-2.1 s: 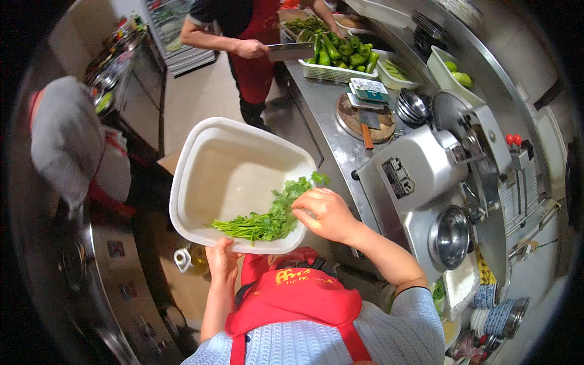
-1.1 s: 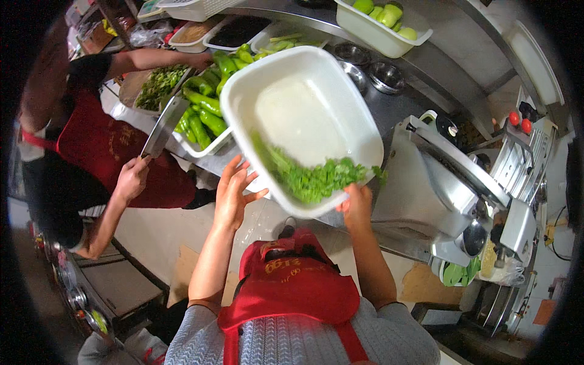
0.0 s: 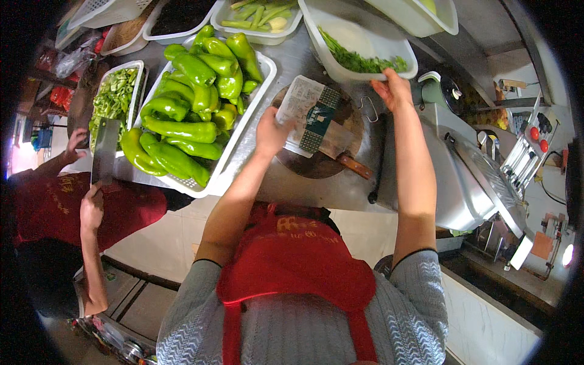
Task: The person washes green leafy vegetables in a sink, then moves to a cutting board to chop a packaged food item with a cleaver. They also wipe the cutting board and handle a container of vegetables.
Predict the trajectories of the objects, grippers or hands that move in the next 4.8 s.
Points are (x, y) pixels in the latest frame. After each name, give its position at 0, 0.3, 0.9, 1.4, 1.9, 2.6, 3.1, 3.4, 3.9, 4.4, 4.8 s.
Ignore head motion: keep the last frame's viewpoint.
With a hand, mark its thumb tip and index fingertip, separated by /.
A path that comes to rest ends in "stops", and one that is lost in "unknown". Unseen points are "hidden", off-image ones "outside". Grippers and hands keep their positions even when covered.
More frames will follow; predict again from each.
white and teal food package: (307, 113) (304, 114) (290, 107) (280, 122) (288, 135) (276, 140) (278, 147) (274, 143) (288, 142) stops
white and teal food package: hidden hidden (320, 115) (354, 123) (367, 102) (375, 81) stops
white and teal food package: hidden hidden (291, 151) (291, 151) (291, 151) (307, 119) (340, 102) (338, 97) stops
cleaver with wooden handle: (339, 146) (339, 146) (339, 146) (339, 146) (339, 146) (339, 146) (339, 146) (323, 134) (355, 162) (329, 135) (326, 131)
left hand: (293, 122)/(281, 114) (280, 115)/(272, 116) (263, 114)/(262, 120) (269, 136)/(268, 130) (269, 138)/(269, 138) (254, 146)/(260, 147) (255, 155)/(265, 159) (258, 157)/(263, 156) (288, 172)/(261, 142) (299, 176)/(290, 123) (300, 174)/(283, 126)
right hand: (383, 69)/(381, 73) (375, 65)/(366, 73) (311, 128)/(316, 130) (358, 127)/(364, 124) (378, 108)/(386, 113) (325, 142)/(329, 141) (352, 122)/(358, 118) (343, 173)/(349, 156) (357, 208)/(359, 210) (322, 180)/(325, 180) (322, 177)/(327, 177)

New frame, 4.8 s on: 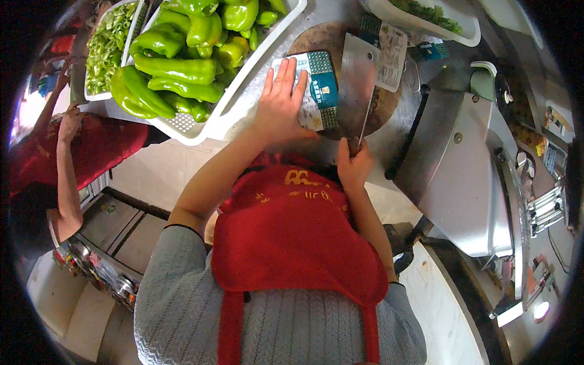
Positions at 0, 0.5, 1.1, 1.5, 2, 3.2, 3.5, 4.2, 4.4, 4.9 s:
white and teal food package: (306, 91) (305, 92) (305, 90) (308, 90) (336, 104) (335, 103) (335, 104) (334, 103) (334, 100) (343, 108)
cleaver with wooden handle: (359, 89) (348, 90) (334, 71) (329, 50) (408, 105) (385, 105) (381, 100) (380, 89) (381, 86) (415, 114)
left hand: (317, 131)/(306, 72) (314, 132)/(307, 74) (313, 129)/(309, 76) (313, 127)/(309, 77) (333, 143)/(333, 82) (331, 130)/(343, 79) (335, 130)/(344, 80) (333, 128)/(342, 81) (334, 127)/(343, 80) (343, 150)/(343, 88)
right hand: (341, 139)/(346, 140) (337, 137)/(344, 141) (330, 115)/(340, 122) (330, 95)/(341, 100) (374, 146)/(374, 151) (353, 147)/(358, 151) (351, 143)/(356, 148) (353, 127)/(360, 133) (356, 124)/(363, 127) (371, 149)/(369, 159)

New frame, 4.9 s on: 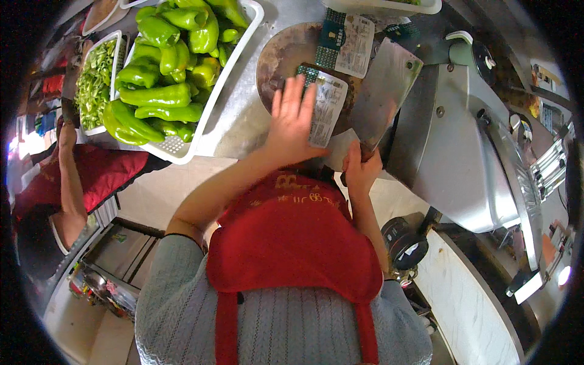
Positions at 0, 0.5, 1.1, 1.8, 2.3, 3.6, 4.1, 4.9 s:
white and teal food package: (316, 105) (315, 106) (315, 106) (315, 105) (315, 106) (283, 90) (280, 56) (284, 54)
cleaver with wooden handle: (386, 96) (370, 113) (353, 112) (342, 72) (370, 80) (354, 112) (357, 107) (394, 128)
left hand: (325, 146)/(312, 86) (327, 145)/(322, 88) (324, 138)/(322, 80) (322, 137)/(320, 79) (307, 117)/(283, 84) (254, 98)/(248, 100) (256, 72)/(248, 74) (335, 49)/(327, 35)
right hand: (354, 141)/(354, 151) (340, 158)/(342, 160) (336, 153)/(342, 158) (332, 113)/(343, 119) (354, 124)/(362, 127) (321, 155)/(340, 141) (330, 151)/(347, 137) (363, 176)/(371, 170)

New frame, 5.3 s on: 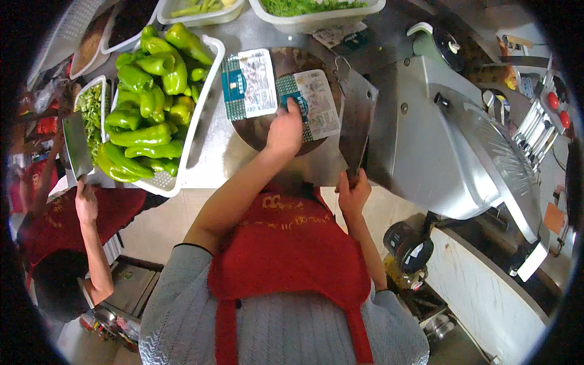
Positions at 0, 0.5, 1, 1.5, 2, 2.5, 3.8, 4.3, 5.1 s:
white and teal food package: (308, 106) (303, 115) (303, 115) (300, 114) (313, 121) stops
cleaver with wooden handle: (357, 117) (348, 113) (350, 122) (327, 86) (362, 93) (361, 123) (359, 125) (352, 121) (345, 105)
left hand: (295, 124)/(287, 101) (309, 147)/(303, 89) (309, 148)/(304, 91) (306, 148)/(303, 90) (323, 147)/(294, 99) (313, 151)/(307, 97) (316, 152)/(307, 100) (314, 150)/(306, 103) (314, 146)/(307, 101)
right hand: (341, 173)/(344, 176) (333, 161)/(338, 162) (333, 161)/(338, 163) (322, 128)/(331, 134) (348, 144)/(354, 151) (341, 167)/(343, 171) (337, 170)/(340, 173) (330, 162)/(337, 165) (335, 145)/(340, 152)

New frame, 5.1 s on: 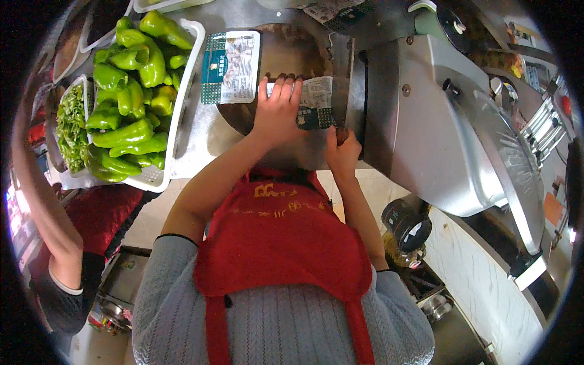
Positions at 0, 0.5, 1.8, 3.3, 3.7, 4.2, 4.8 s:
cleaver with wooden handle: (341, 84) (337, 74) (350, 100) (343, 102) (336, 85) (331, 49) (334, 50)
left hand: (308, 128)/(299, 81) (306, 130)/(301, 82) (309, 129)/(304, 66) (315, 127)/(313, 68) (313, 125)/(311, 69) (313, 124)/(312, 68) (314, 132)/(314, 73)
right hand: (330, 126)/(336, 134) (331, 116)/(338, 125) (327, 145)/(330, 152) (320, 138)/(327, 142) (324, 126)/(331, 134) (321, 91)/(331, 100) (328, 92)/(336, 103)

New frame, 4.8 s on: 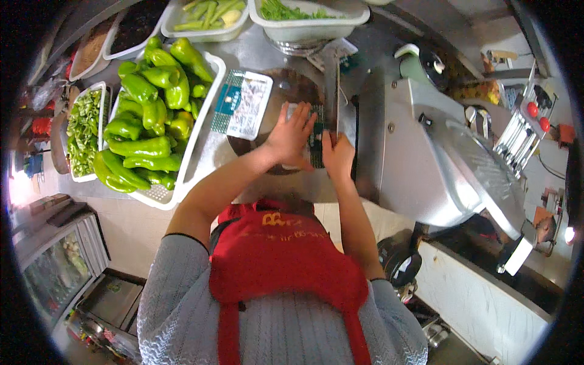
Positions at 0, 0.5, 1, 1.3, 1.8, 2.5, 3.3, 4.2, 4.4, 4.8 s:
white and teal food package: (338, 57) (338, 57) (338, 57) (338, 57) (338, 56) (312, 117) (306, 129) (306, 127) (305, 129) (310, 127)
white and teal food package: (303, 135) (304, 137) (275, 126) (249, 108) stops
cleaver with wooden handle: (331, 96) (353, 133) (350, 133) (339, 138) (337, 145) (354, 144) (339, 139) (330, 111) (330, 99) (358, 101)
left hand: (311, 168)/(313, 116) (288, 160)/(278, 148) (245, 136)/(241, 137) (223, 124)/(217, 122) (324, 70)/(318, 79) (306, 147)/(305, 144) (304, 162)/(320, 109) (305, 163)/(318, 110) (304, 164)/(316, 111) (322, 154)/(300, 108)
right hand: (325, 132)/(331, 142) (338, 173)/(343, 183) (337, 172)/(340, 181) (330, 175)/(335, 182) (328, 183)/(331, 189) (332, 187)/(335, 192) (317, 180)/(321, 183) (318, 151)/(324, 159) (319, 137)/(325, 146) (335, 144)/(340, 150)

